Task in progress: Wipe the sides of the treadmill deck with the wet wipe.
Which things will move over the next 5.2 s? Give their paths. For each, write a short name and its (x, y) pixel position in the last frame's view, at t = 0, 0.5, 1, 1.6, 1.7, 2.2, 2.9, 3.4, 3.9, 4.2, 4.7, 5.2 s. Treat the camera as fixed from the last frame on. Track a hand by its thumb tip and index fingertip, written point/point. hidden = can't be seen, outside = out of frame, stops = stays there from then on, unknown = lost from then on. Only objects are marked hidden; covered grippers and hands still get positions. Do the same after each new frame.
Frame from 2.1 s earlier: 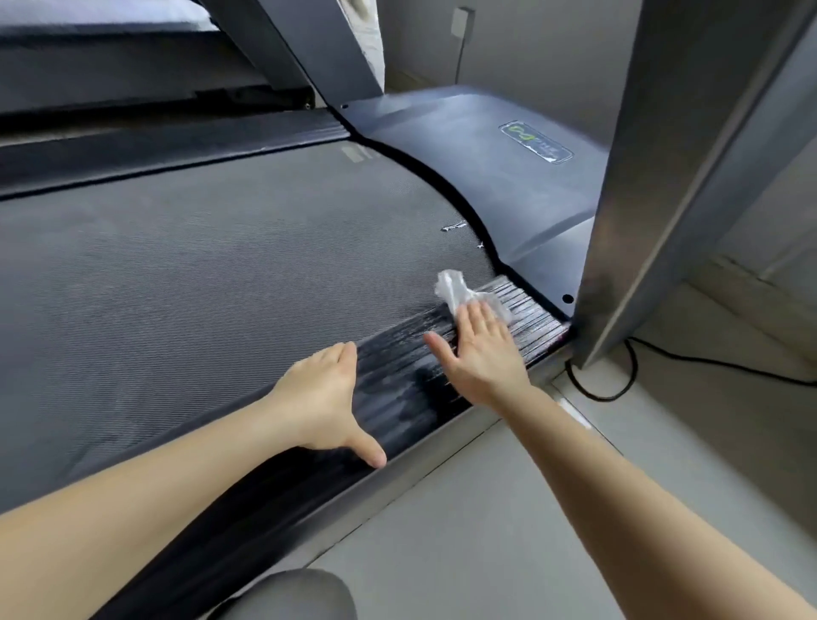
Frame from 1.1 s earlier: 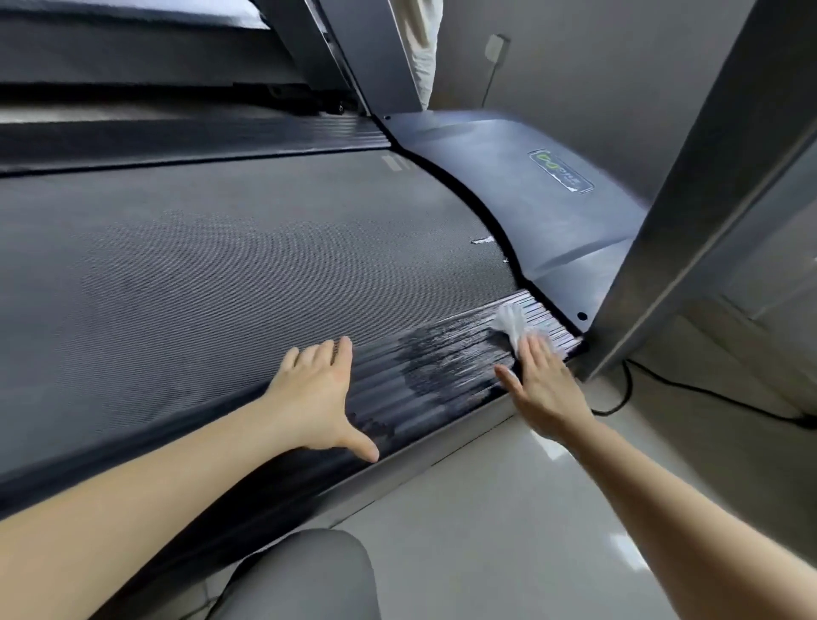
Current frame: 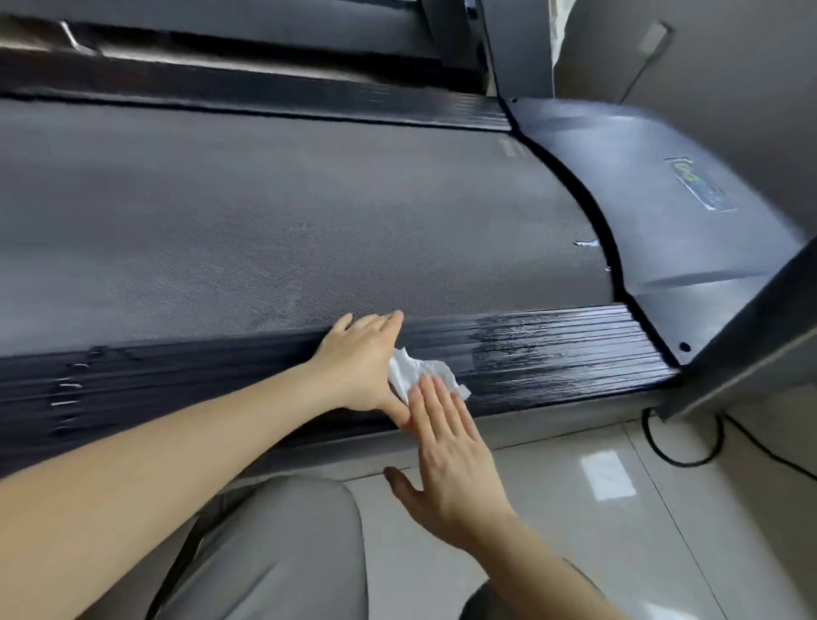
white wet wipe: (424, 378) (419, 360) (496, 316) (500, 342) (455, 357) (484, 376) (427, 350) (398, 317) (392, 370) (304, 388) (503, 351) (530, 360)
left hand: (415, 424)/(399, 305) (329, 452)/(304, 315) (328, 450)/(299, 314) (329, 446)/(293, 314) (327, 445)/(293, 316) (271, 462)/(263, 322) (267, 459)/(261, 322) (211, 372)/(219, 321) (199, 337)/(211, 344) (215, 345)/(214, 348) (313, 377)/(283, 366) (473, 393)/(444, 328)
right hand: (387, 464)/(418, 389) (375, 426)/(414, 363) (448, 338)/(492, 316) (456, 384)/(503, 346) (397, 402)/(459, 359) (434, 420)/(492, 382) (371, 391)/(433, 351) (347, 352)/(403, 321) (343, 434)/(402, 378) (223, 468)/(303, 402) (493, 389)/(496, 368) (541, 397)/(529, 395)

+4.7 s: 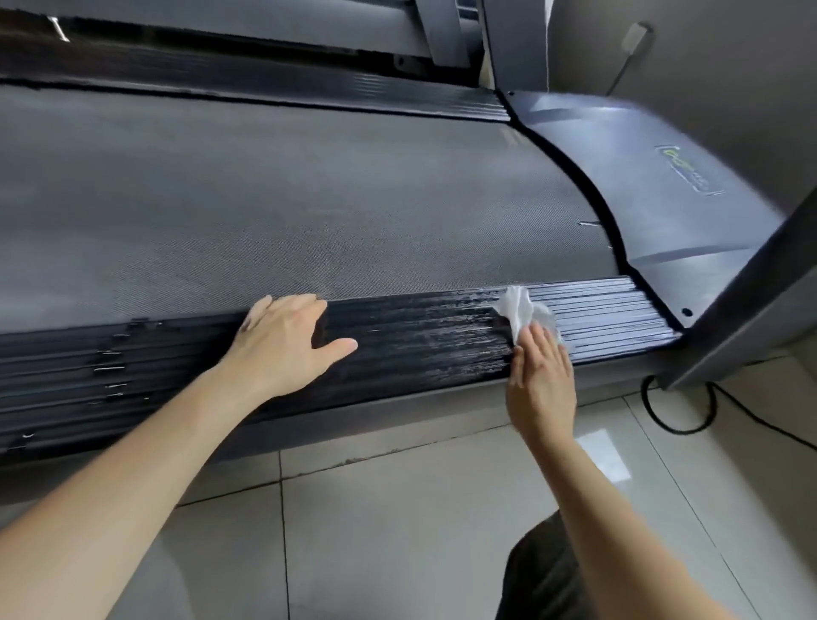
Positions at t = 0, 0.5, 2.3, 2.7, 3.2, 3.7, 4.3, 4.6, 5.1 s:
white wet wipe: (527, 316) (552, 325) (627, 386) (647, 381) (532, 400) (631, 382) (661, 353) (535, 379) (584, 375)
left hand: (355, 338)/(321, 332) (505, 351)/(469, 296) (548, 382)/(505, 282) (539, 380)/(506, 284) (536, 380)/(500, 286) (529, 377)/(500, 288) (534, 377)/(497, 288) stops
right hand: (521, 351)/(519, 334) (563, 358)/(553, 357) (616, 377)/(610, 376) (658, 372)/(645, 376) (533, 396)/(538, 408) (607, 376)/(614, 380) (660, 356)/(650, 355) (533, 375)/(539, 378) (590, 373)/(575, 382)

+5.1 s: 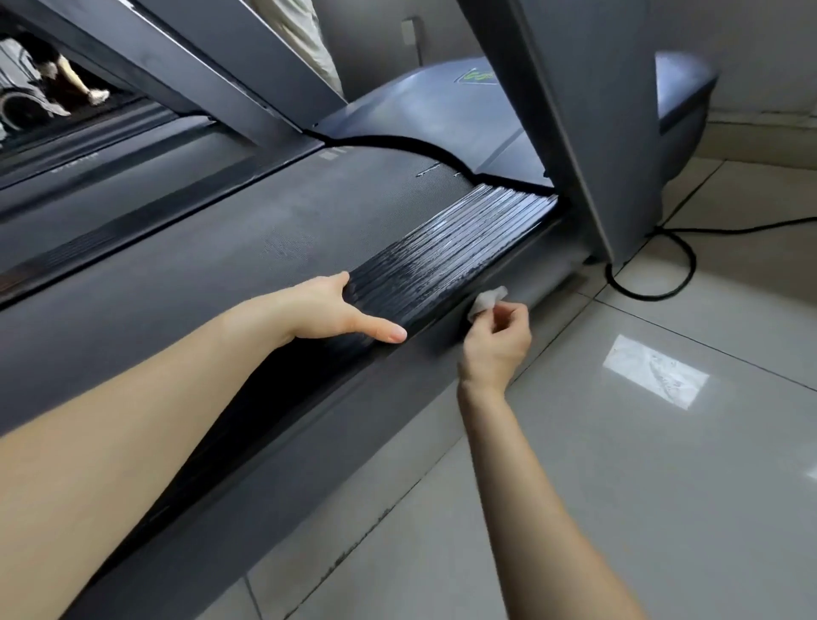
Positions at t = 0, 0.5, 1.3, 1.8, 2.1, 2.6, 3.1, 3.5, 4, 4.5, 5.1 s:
white wet wipe: (486, 302) (451, 322) (456, 351) (462, 362) (372, 456) (460, 384) (403, 434) (255, 570) (219, 587) (185, 576) (184, 537)
left hand: (408, 334)/(346, 277) (304, 417)/(268, 323) (297, 423)/(265, 334) (299, 420)/(271, 332) (301, 420)/(272, 330) (298, 423)/(254, 322) (299, 422)/(247, 323) (289, 431)/(239, 335) (215, 485)/(201, 362) stops
right hand: (491, 295)/(484, 314) (452, 314)/(449, 334) (460, 345)/(452, 358) (462, 366)/(457, 369) (382, 452)/(374, 460) (460, 382)/(444, 387) (400, 430)/(402, 438) (251, 583)/(254, 576) (214, 591)/(209, 608) (189, 570)/(192, 588) (198, 534)/(182, 559)

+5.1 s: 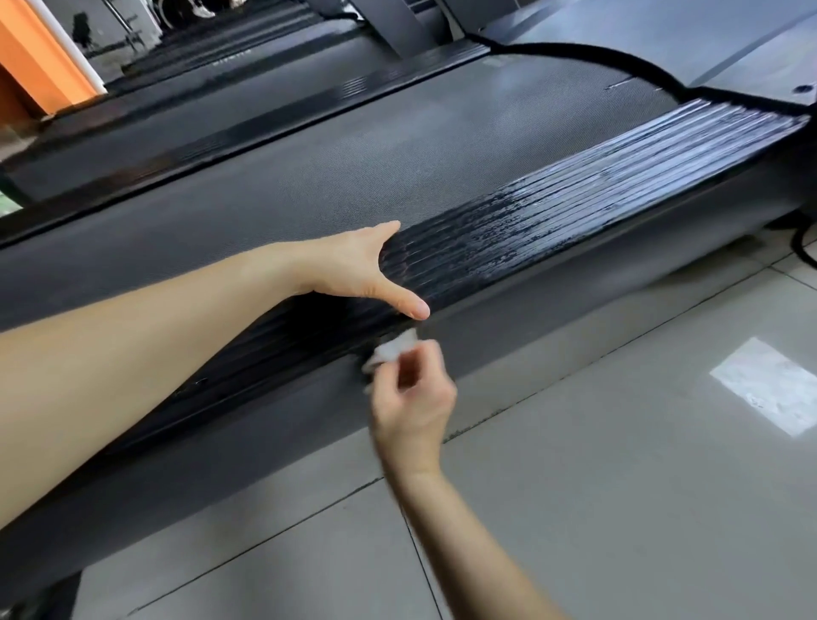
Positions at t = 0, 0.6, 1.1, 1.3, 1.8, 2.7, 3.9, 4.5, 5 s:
white wet wipe: (391, 350) (501, 237) (378, 279) (513, 198) (499, 204) (366, 234) (293, 335) (209, 377) (405, 318)
left hand: (427, 314)/(395, 223) (370, 273)/(366, 233) (350, 245)/(360, 238) (342, 252)/(345, 252) (286, 427)/(269, 290) (178, 428)/(173, 307) (130, 466)/(146, 330) (130, 461)/(157, 332) (139, 466)/(153, 334)
right hand: (397, 353)/(392, 364) (500, 251)/(501, 256) (369, 318)/(383, 296) (494, 222)/(512, 224) (455, 243)/(501, 240) (320, 257)/(386, 256) (270, 392)/(304, 346) (217, 414)/(213, 400) (405, 325)/(407, 328)

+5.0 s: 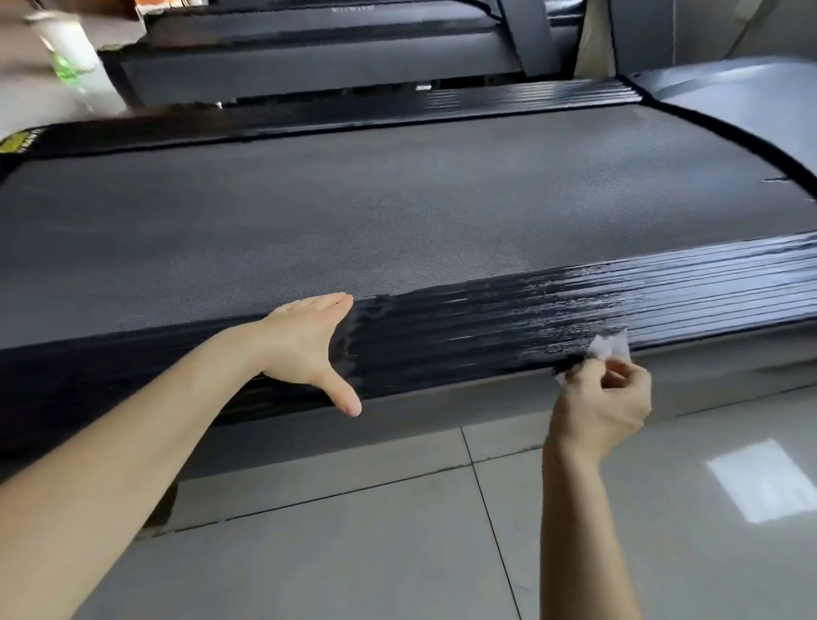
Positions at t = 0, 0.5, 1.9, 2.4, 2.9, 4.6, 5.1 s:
white wet wipe: (603, 352) (402, 402) (543, 412) (538, 411) (533, 411) (550, 410) (532, 410)
left hand: (360, 410)/(351, 291) (370, 406)/(353, 297) (388, 410)/(356, 300) (398, 411)/(355, 297) (398, 411)/(355, 296) (398, 409)/(358, 296) (400, 404)/(363, 297)
right hand: (603, 358)/(600, 361) (396, 402)/(395, 414) (555, 410)/(540, 415) unknown

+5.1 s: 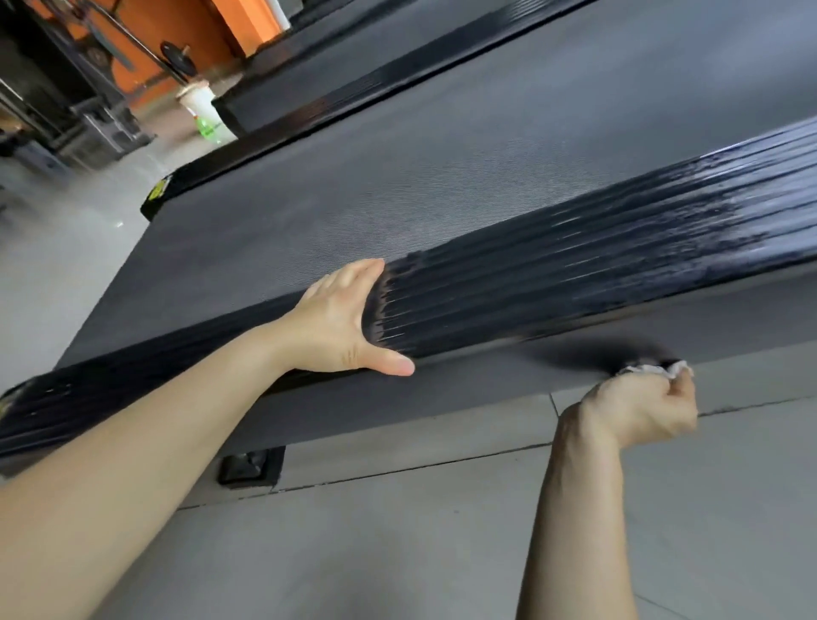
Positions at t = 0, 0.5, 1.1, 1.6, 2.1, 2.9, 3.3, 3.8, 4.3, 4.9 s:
white wet wipe: (623, 372) (581, 374) (521, 399) (354, 436) (349, 426) (288, 420) (376, 391) (402, 327) (306, 332) (267, 331)
left hand: (416, 373)/(384, 264) (402, 372)/(381, 252) (306, 397)/(328, 280) (309, 397)/(327, 284) (307, 397)/(326, 284) (310, 394)/(325, 279) (281, 397)/(300, 287) (285, 340)/(301, 284) (257, 303)/(273, 316) (254, 301)/(271, 309)

